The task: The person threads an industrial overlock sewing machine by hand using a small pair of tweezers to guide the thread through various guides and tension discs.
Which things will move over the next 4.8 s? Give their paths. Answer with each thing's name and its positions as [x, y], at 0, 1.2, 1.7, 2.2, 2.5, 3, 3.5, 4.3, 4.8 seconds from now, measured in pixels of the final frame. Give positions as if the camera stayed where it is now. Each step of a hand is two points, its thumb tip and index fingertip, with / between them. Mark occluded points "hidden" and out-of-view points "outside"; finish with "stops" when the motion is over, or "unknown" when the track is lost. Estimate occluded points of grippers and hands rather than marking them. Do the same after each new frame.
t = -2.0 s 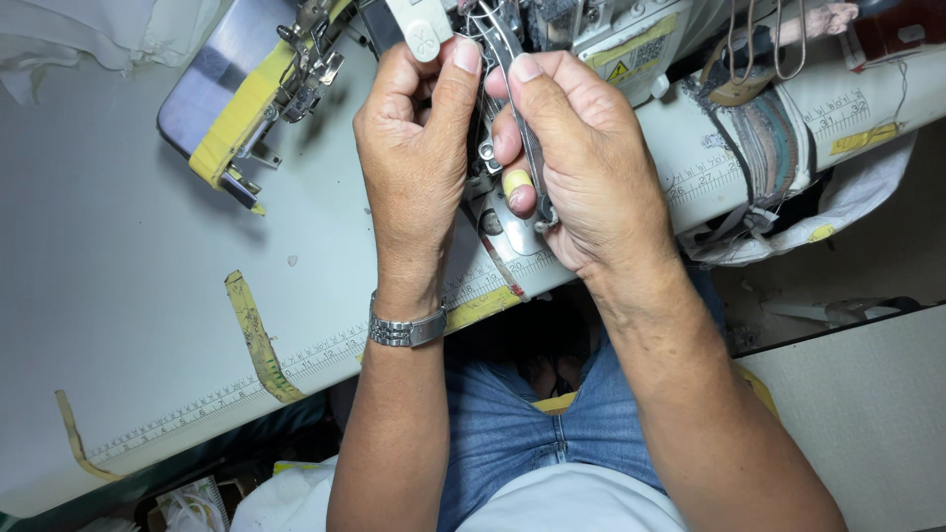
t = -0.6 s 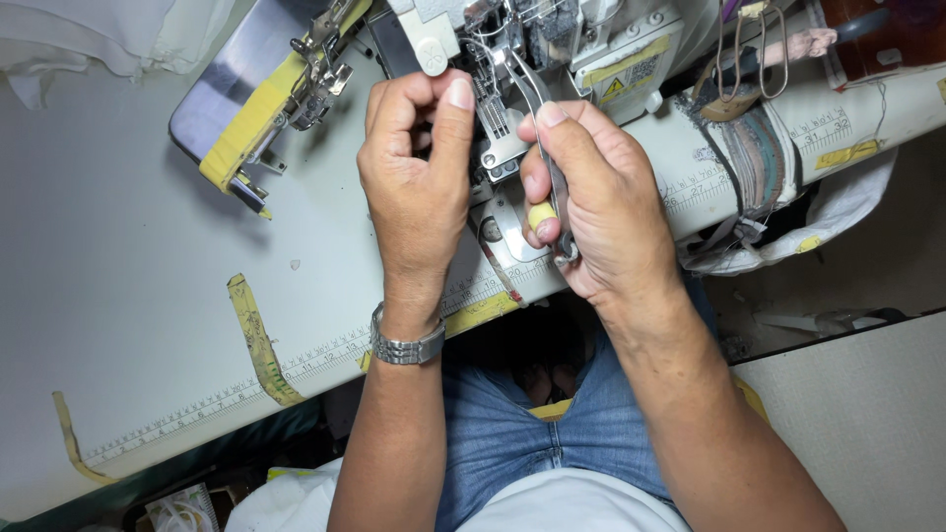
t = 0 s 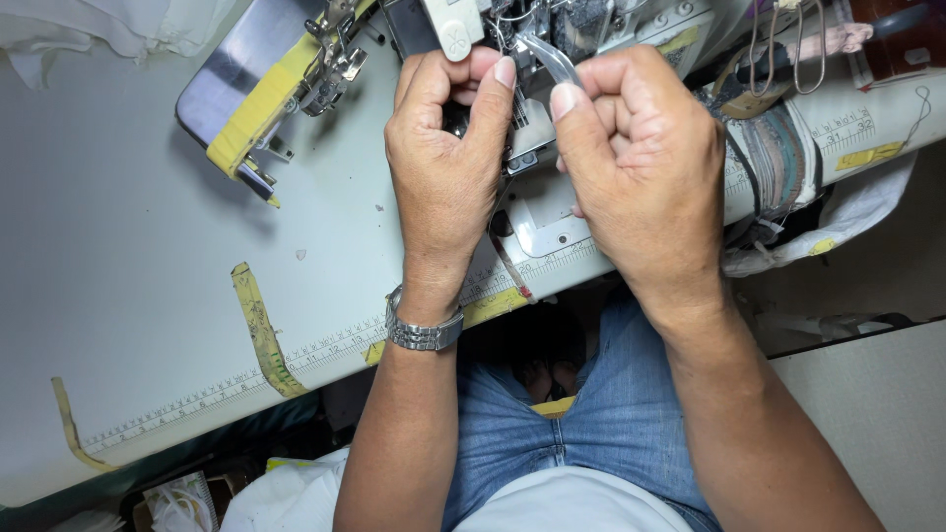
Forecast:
curved metal tweezers: [569, 81] [536, 59] [539, 54] [564, 140] [549, 134] [560, 136] [552, 146] [549, 123] [551, 132]
left hand: [499, 72]/[502, 67] [496, 65]/[495, 54] [494, 65]/[494, 59] [488, 58]/[488, 65] stops
right hand: [565, 87]/[570, 108] [541, 72]/[559, 102] [544, 72]/[559, 103] [558, 84]/[534, 112] [552, 63]/[520, 90] [559, 74]/[533, 95] [556, 95]/[524, 116] [542, 54]/[512, 79] [536, 79]/[528, 92]

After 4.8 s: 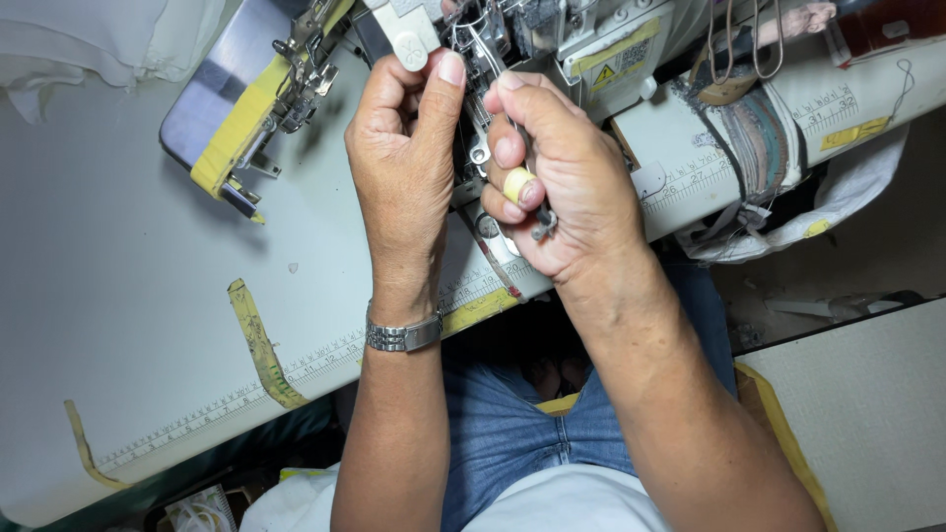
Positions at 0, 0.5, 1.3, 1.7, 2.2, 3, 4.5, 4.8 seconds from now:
curved metal tweezers: [522, 136] [576, 105] [520, 304] [616, 207] [748, 161] [936, 94] outside outside
white sewing thread: [466, 33] [482, 79] [470, 106] [534, 153] [490, 114] [455, 126] [483, 112] [471, 118]
left hand: [450, 65]/[453, 66] [473, 134]/[476, 140] [469, 175]/[484, 138] [543, 325]/[558, 317] [536, 199]/[540, 204] [518, 210]/[521, 222] [546, 222]/[546, 218] [526, 214]/[525, 212]
right hand: [503, 85]/[496, 98] [543, 121]/[543, 112] [509, 319]/[518, 324] [571, 224]/[557, 228] [932, 86]/[887, 115] [920, 124]/outside outside outside

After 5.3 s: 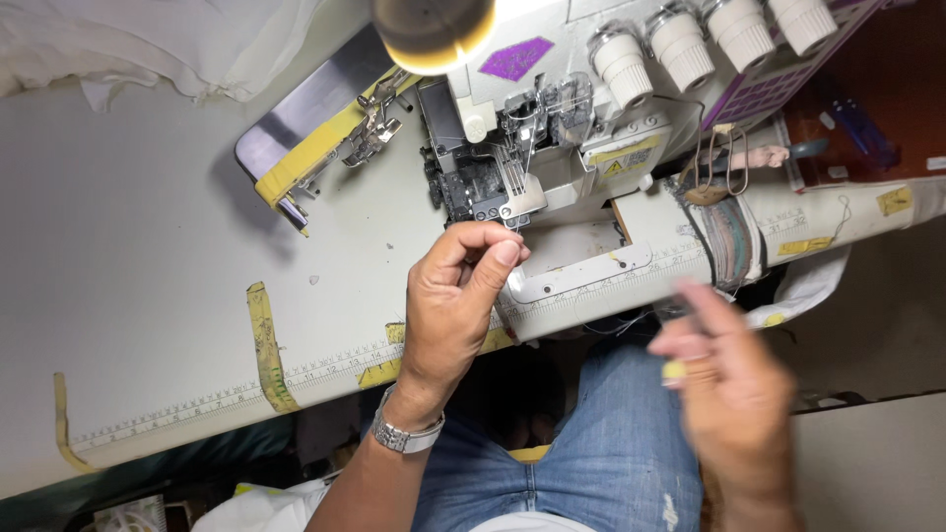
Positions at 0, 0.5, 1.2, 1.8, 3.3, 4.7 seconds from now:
curved metal tweezers: [676, 312] [559, 264] [549, 248] [553, 200] [548, 206] [569, 208]
white sewing thread: [525, 185] [523, 197] [522, 203] [521, 156] [524, 169] [523, 147]
left hand: [512, 247]/[515, 241] [505, 238]/[513, 234] [514, 244]/[516, 219] [480, 167]/[490, 152] [487, 146]/[522, 157] [510, 157]/[513, 166]
right hand: [682, 340]/[682, 283] [558, 280]/[565, 253] [557, 272]/[553, 252] [551, 200]/[540, 198] [552, 215]/[544, 216] [552, 152]/[537, 160]

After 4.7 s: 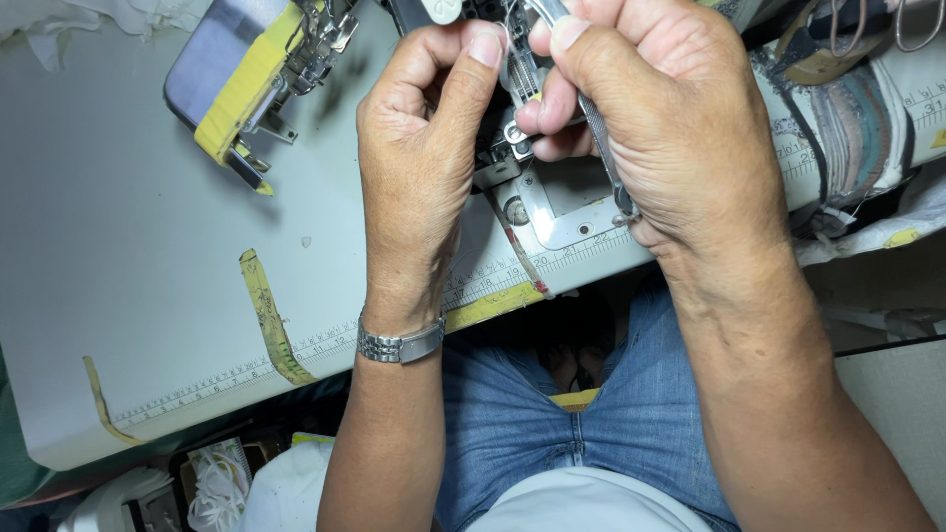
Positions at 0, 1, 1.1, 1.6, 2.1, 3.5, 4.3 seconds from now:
curved metal tweezers: [594, 115] [581, 119] [584, 118] [540, 17] [546, 10] stops
left hand: [491, 42]/[502, 59] [498, 11]/[498, 34] [496, 10]/[502, 24] [502, 13]/[509, 18] [499, 14]/[507, 0] stops
right hand: [560, 21]/[539, 42] [550, 12]/[524, 44] [562, 10]/[533, 37] [543, 34]/[531, 44] [545, 23]/[531, 31] stops

